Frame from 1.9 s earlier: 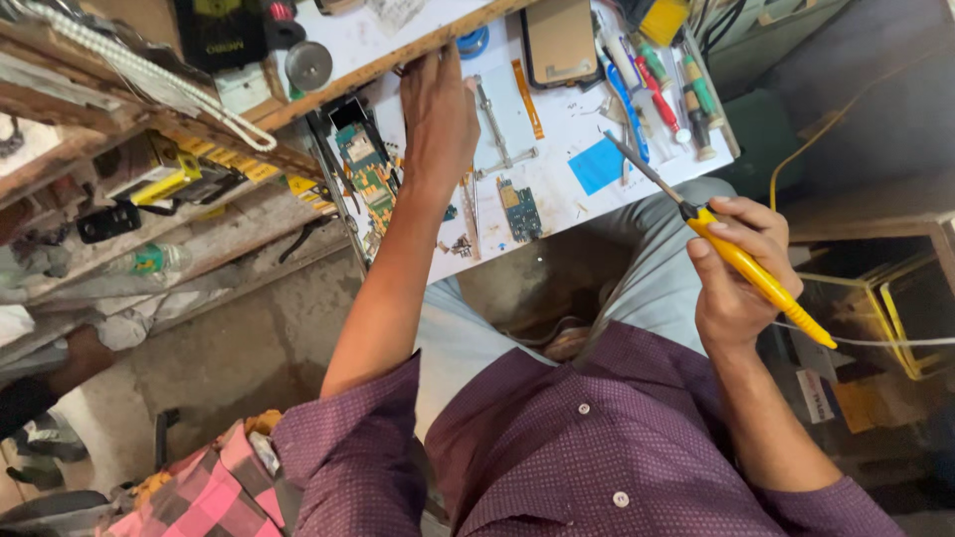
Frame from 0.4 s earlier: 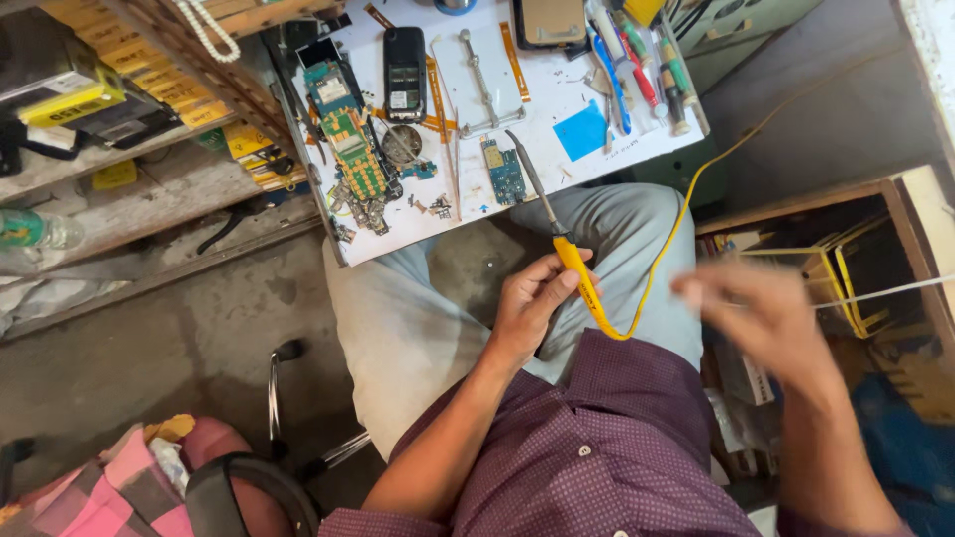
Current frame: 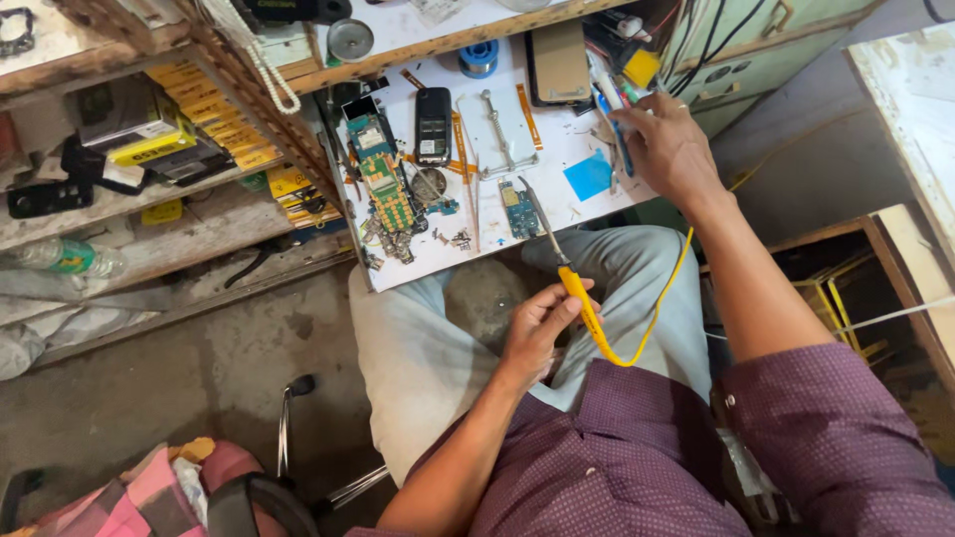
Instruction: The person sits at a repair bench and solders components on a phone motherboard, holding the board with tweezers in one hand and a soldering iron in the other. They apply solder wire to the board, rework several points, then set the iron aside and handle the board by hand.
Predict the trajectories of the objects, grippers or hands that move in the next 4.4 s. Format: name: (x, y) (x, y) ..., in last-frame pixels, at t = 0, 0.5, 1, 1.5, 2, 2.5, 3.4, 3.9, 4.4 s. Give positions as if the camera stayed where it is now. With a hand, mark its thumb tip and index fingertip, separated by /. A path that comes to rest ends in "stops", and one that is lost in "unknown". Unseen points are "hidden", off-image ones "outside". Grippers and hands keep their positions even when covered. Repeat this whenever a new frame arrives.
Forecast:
yellow soldering iron: (573, 285) (573, 283) (577, 284) (549, 282) stops
flux syringe with purple label: (604, 82) (641, 86) (666, 147) (598, 217) (585, 218) stops
left hand: (581, 291)/(597, 274) (583, 292)/(600, 275) (585, 295)/(600, 278) (556, 292)/(571, 275) stops
right hand: (603, 106)/(578, 78) (617, 82)/(627, 61) (674, 135)/(673, 137) (618, 234)/(614, 209) (603, 234)/(598, 210) stops

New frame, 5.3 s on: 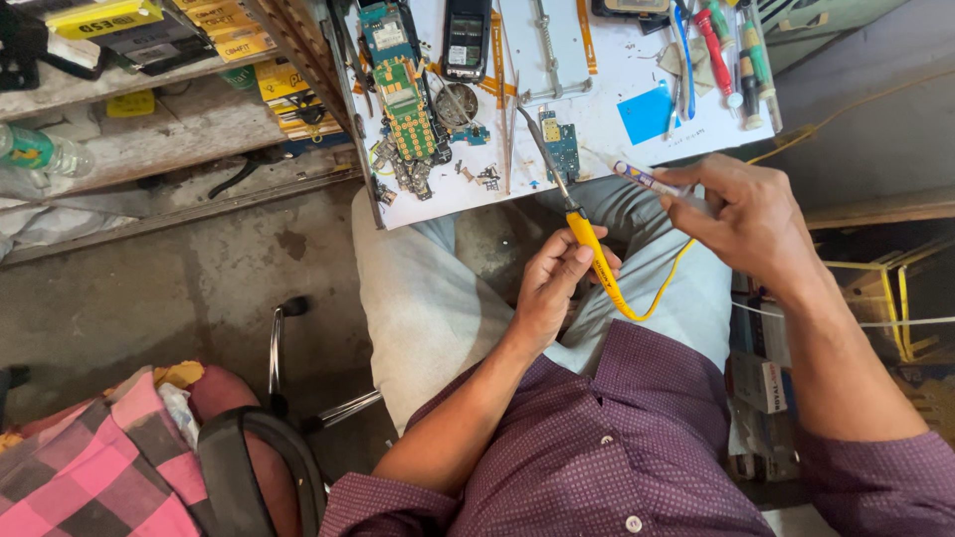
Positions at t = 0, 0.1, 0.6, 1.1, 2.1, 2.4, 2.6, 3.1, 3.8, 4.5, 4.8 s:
yellow soldering iron: (582, 228) (580, 227) (579, 226) (578, 225) (582, 224) (580, 224) (581, 224) (570, 231) (531, 241) stops
left hand: (588, 245)/(607, 227) (586, 244)/(605, 226) (587, 244)/(606, 226) (585, 240)/(605, 222) (590, 240)/(608, 222) (590, 238)/(609, 220) (590, 239)/(609, 221) (576, 247)/(590, 232) (532, 254)/(548, 233) stops
right hand: (666, 204)/(667, 173) (666, 211)/(665, 180) (657, 213)/(653, 184) (651, 212)/(649, 183) (654, 203)/(652, 172) (651, 200)/(647, 169) (651, 200)/(646, 170) (651, 201)/(645, 171) (653, 200)/(647, 171) (658, 194)/(657, 171) (658, 192)/(660, 172)

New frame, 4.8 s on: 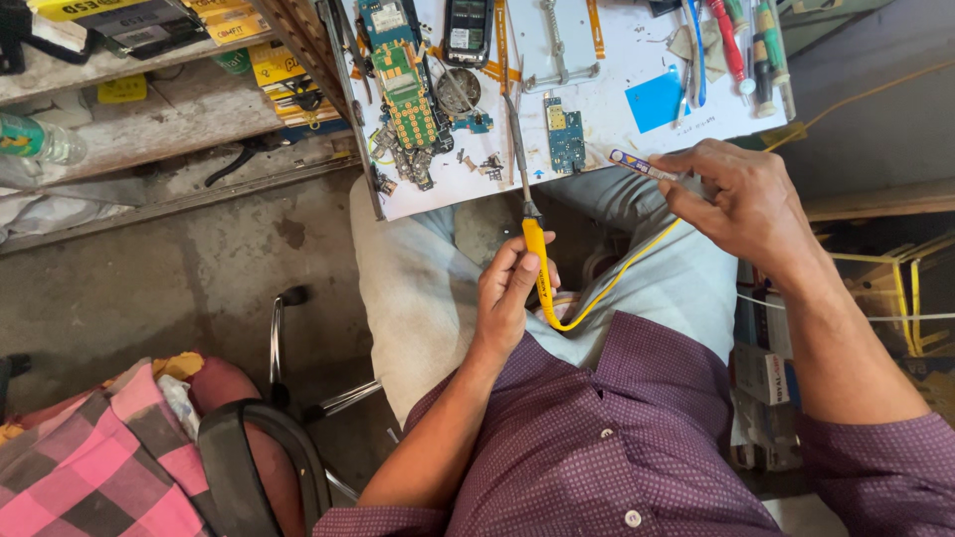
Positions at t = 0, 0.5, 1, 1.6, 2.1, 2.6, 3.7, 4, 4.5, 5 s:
right hand: (663, 189)/(665, 168) (663, 188)/(662, 166) (660, 198)/(652, 169) (660, 196)/(651, 170) (655, 200)/(645, 174) (657, 200)/(650, 173) (654, 188)/(646, 162) (655, 188)/(647, 162) (658, 186)/(650, 160) (654, 195)/(644, 169)

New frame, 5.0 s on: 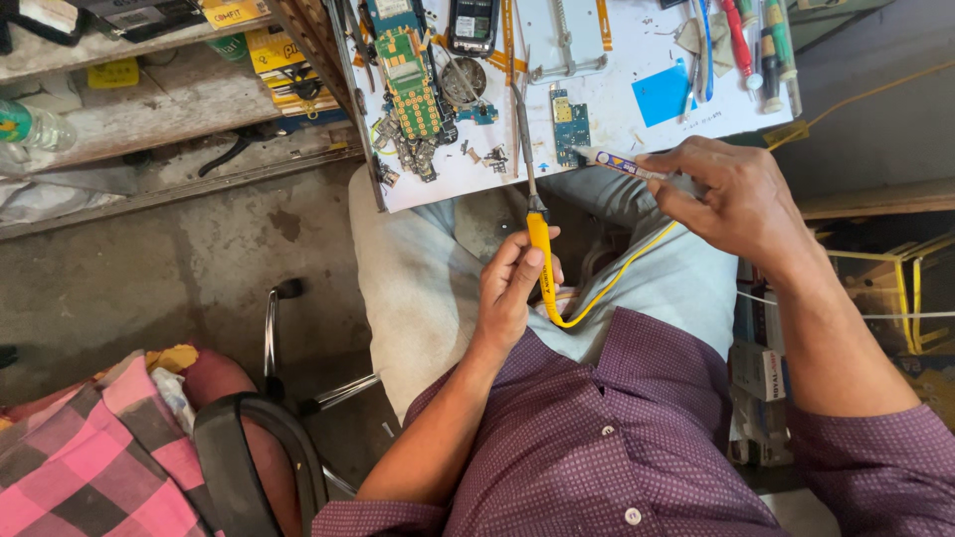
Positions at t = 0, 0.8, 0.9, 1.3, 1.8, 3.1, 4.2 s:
flux syringe with purple label: (625, 166) (624, 165) (625, 167) (622, 164) (641, 164) (652, 163) (655, 158)
right hand: (657, 190)/(647, 163) (657, 190)/(645, 163) (657, 190)/(644, 164) (656, 188)/(644, 161) (672, 187)/(663, 162) (680, 186)/(676, 162) (690, 181)/(687, 155)

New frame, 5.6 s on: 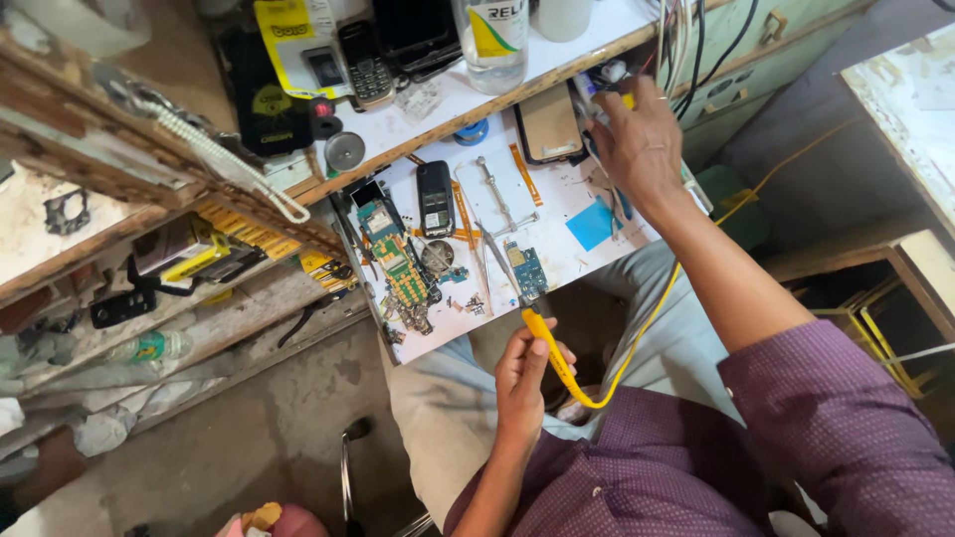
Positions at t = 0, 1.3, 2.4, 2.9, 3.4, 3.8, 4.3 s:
yellow soldering iron: (536, 325) (739, 253) (705, 243) (704, 237) (660, 245) (645, 248) (638, 249)
flux syringe with purple label: (594, 104) (602, 150) stops
metal tweezers: (482, 273) (482, 273) (447, 261) (445, 292) (487, 286) stops
left hand: (540, 341)/(554, 324) (654, 321)/(660, 302) (441, 276)/(436, 280) (435, 296)/(428, 295) (493, 290)/(479, 289) stops
right hand: (589, 113)/(594, 86) (737, 287)/(747, 253) (699, 250)/(717, 235) (691, 241)/(715, 226) (633, 253)/(655, 235) (615, 255)/(633, 240) (608, 256)/(624, 242)

